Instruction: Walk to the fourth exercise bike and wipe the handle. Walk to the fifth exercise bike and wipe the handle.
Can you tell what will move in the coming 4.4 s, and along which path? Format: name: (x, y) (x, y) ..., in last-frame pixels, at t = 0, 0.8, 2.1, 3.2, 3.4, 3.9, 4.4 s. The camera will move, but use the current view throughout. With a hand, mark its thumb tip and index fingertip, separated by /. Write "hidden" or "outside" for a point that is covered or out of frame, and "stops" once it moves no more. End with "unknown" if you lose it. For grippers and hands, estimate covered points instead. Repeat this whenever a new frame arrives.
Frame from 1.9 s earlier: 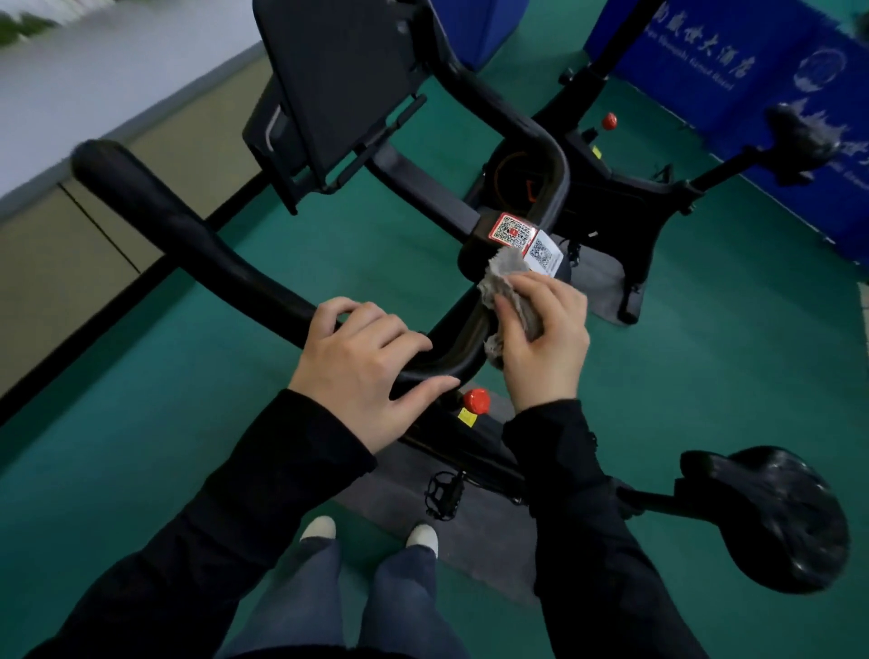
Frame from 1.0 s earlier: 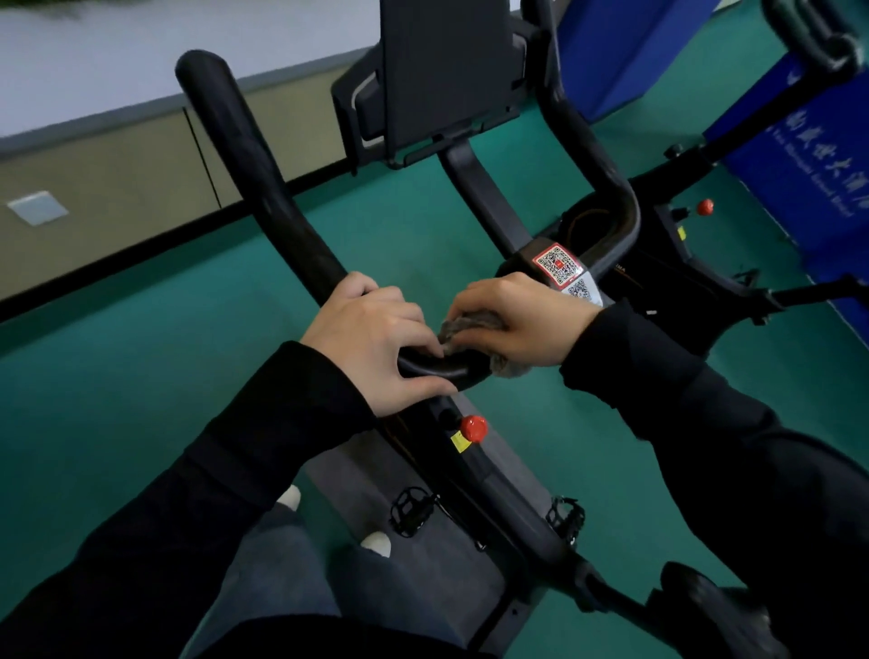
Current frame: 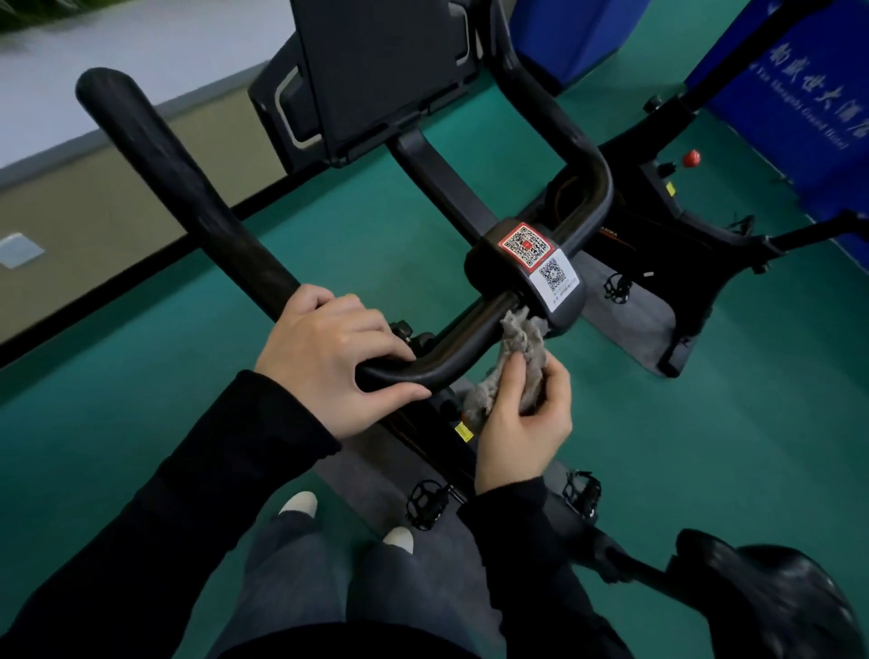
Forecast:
gray cleaning cloth: (513, 360) (482, 375) (520, 383) outside outside hidden hidden
left hand: (440, 384)/(412, 365) (440, 382)/(413, 362) (400, 430)/(376, 368) outside outside outside unknown
right hand: (523, 355)/(525, 348) (491, 356)/(494, 337) (527, 360)/(539, 353) outside outside unknown

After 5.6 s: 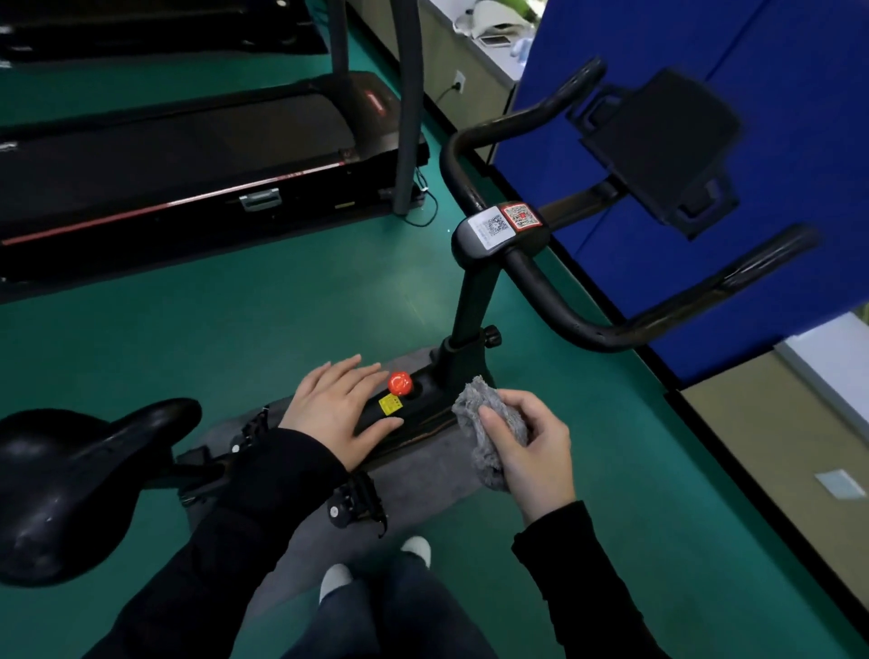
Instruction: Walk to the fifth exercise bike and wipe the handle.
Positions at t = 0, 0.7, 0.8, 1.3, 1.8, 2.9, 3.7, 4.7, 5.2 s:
gray cleaning cloth: (486, 428) (518, 328) (531, 312) (524, 258) (534, 271) (534, 272) (483, 309) (489, 298) (523, 334)
left hand: (403, 412)/(390, 359) (462, 319)/(453, 262) (465, 306)/(462, 251) (493, 262)/(508, 220) (493, 258)/(509, 220) (494, 254)/(509, 221) (491, 254)/(510, 219) (490, 249)/(511, 219) (491, 246)/(511, 220)
right hand: (479, 411)/(484, 403) (516, 311)/(520, 303) (531, 299)/(536, 293) (516, 262)/(522, 253) (542, 246)/(546, 258) (539, 263)/(542, 258) (494, 297)/(496, 287) (492, 283)/(499, 283) (537, 310)/(545, 341)

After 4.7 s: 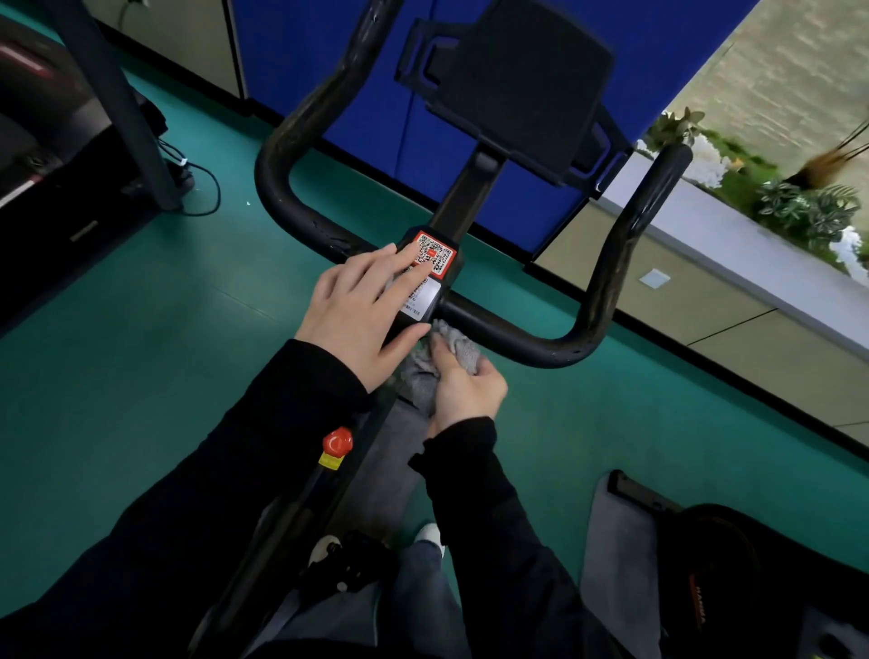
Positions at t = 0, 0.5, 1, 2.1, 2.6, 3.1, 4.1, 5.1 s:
gray cleaning cloth: (437, 361) (503, 391) (558, 396) (536, 329) (534, 328) (546, 328) (549, 319) (573, 374)
left hand: (423, 320)/(421, 263) (425, 319)/(421, 264) (427, 321)/(420, 266) (426, 320)/(418, 268) (503, 335)/(490, 301) (505, 333)/(486, 308) stops
right hand: (430, 341)/(439, 339) (503, 356)/(529, 387) (556, 359)/(589, 390) (519, 312)/(532, 305) (520, 311)/(526, 293) (545, 318)/(539, 317) (577, 316)/(559, 313) (582, 372)/(599, 352)

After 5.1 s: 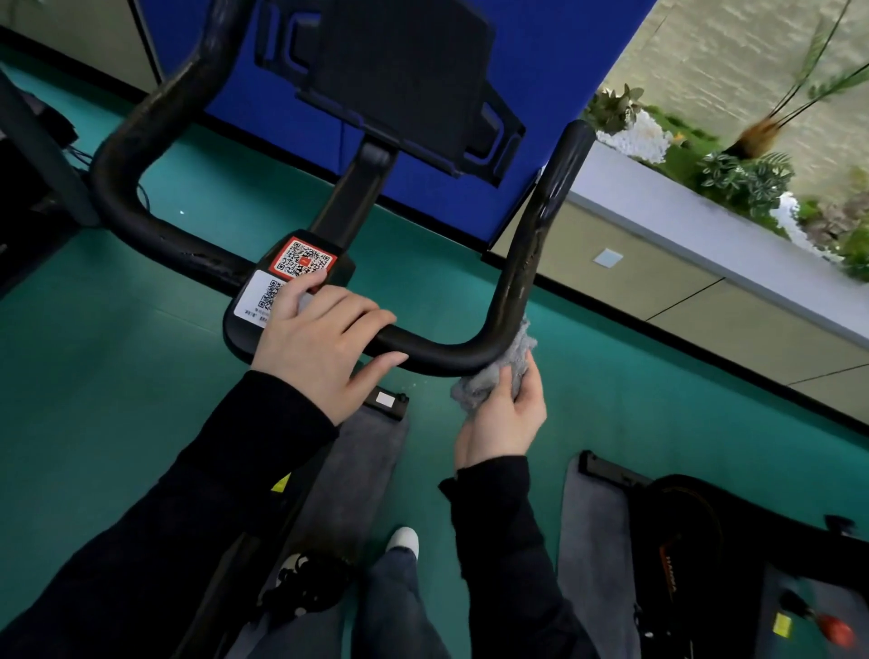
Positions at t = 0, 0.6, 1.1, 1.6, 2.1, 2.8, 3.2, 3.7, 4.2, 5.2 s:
gray cleaning cloth: (494, 376) (449, 400) (451, 403) (460, 396) (514, 375) (509, 270) (487, 275) (475, 306) (477, 288) (521, 322)
left hand: (400, 337)/(380, 313) (401, 338)/(380, 314) (397, 339)/(378, 312) (398, 338)/(379, 311) (437, 342)/(406, 311) (498, 354)/(466, 338) (499, 356)/(474, 338) (499, 356)/(472, 333) (502, 353)/(469, 344) (493, 350)/(466, 336)
right hand: (501, 374)/(520, 350) (447, 405)/(454, 368) (449, 393)/(459, 361) (454, 382)/(460, 357) (508, 363)/(523, 347) (507, 272)/(494, 266) (479, 280)/(467, 272) (461, 310)/(449, 310) (480, 280)/(475, 280) (523, 325)/(518, 307)

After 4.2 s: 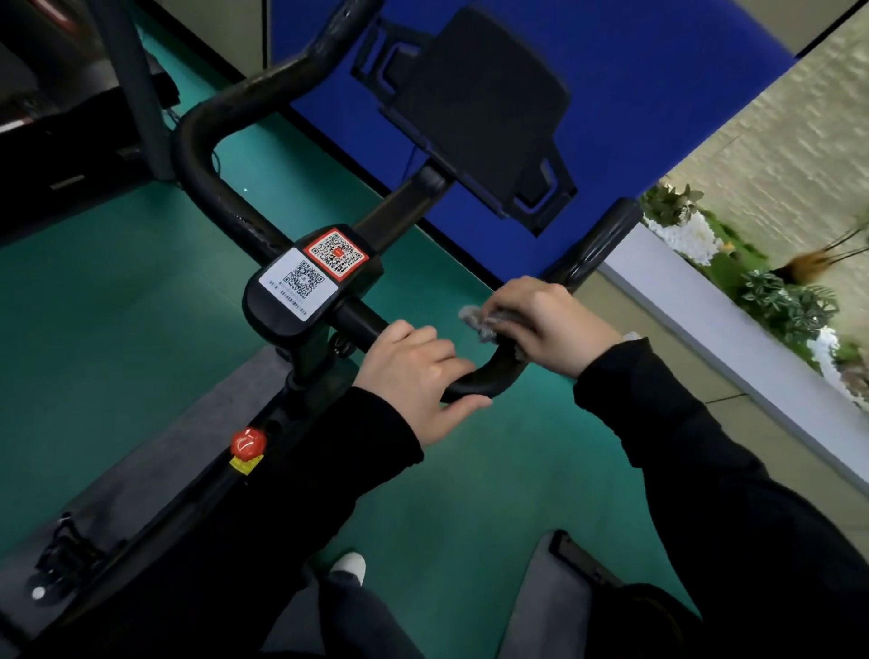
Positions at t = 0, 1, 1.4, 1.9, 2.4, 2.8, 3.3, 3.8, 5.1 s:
gray cleaning cloth: (492, 323) (526, 370) (517, 370) (512, 362) (548, 357) (552, 285) (546, 266) (523, 285) (600, 236)
left hand: (498, 391)/(468, 373) (490, 386)/(467, 365) (491, 388)/(469, 369) (503, 393)/(474, 369) (538, 351)/(507, 321) (535, 350)/(503, 328) (543, 348)/(505, 328) (538, 346)/(505, 324) (561, 302)/(544, 275)
right hand: (496, 316)/(491, 315) (527, 373)/(526, 355) (515, 360)/(509, 331) (529, 360)/(484, 323) (545, 350)/(549, 341) (560, 306)/(555, 288) (558, 269)/(550, 262) (529, 270)/(515, 271) (593, 268)/(602, 242)

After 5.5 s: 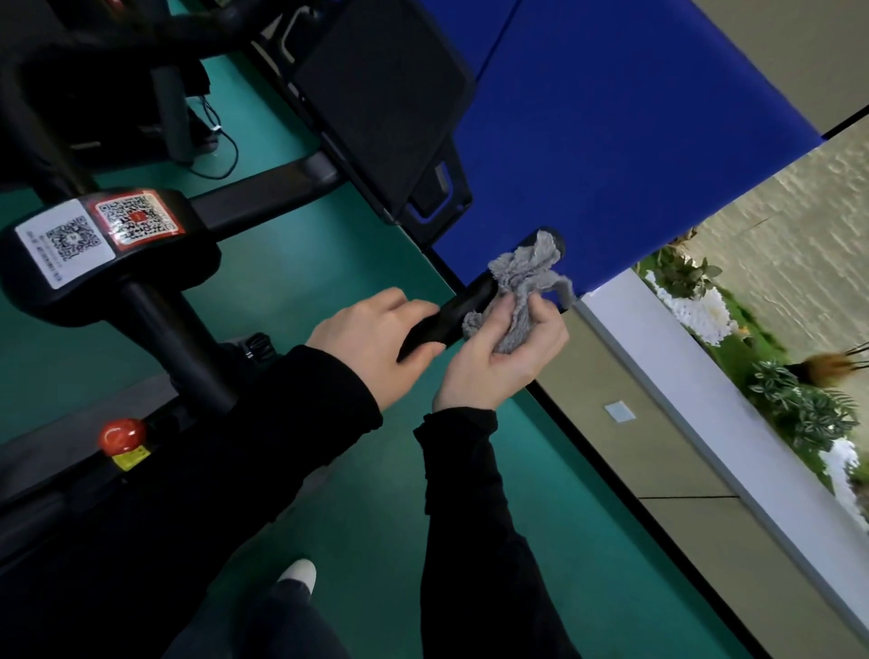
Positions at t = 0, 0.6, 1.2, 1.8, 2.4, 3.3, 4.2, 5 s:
gray cleaning cloth: (519, 285) (532, 299) (561, 261) (513, 230) (531, 225) (483, 309) (504, 352) (666, 498)
left hand: (440, 337)/(437, 303) (440, 337)/(438, 302) (437, 336)/(437, 299) (491, 320)/(466, 282) (489, 316)/(469, 286) (483, 329)/(453, 285) (486, 330)/(441, 296) (585, 448)/(592, 393)
right hand: (510, 304)/(523, 299) (521, 306)/(529, 300) (565, 265)/(572, 253) (514, 223)/(503, 223) (550, 221)/(528, 213) (490, 310)/(476, 280) (499, 346)/(494, 322) (661, 500)/(689, 478)

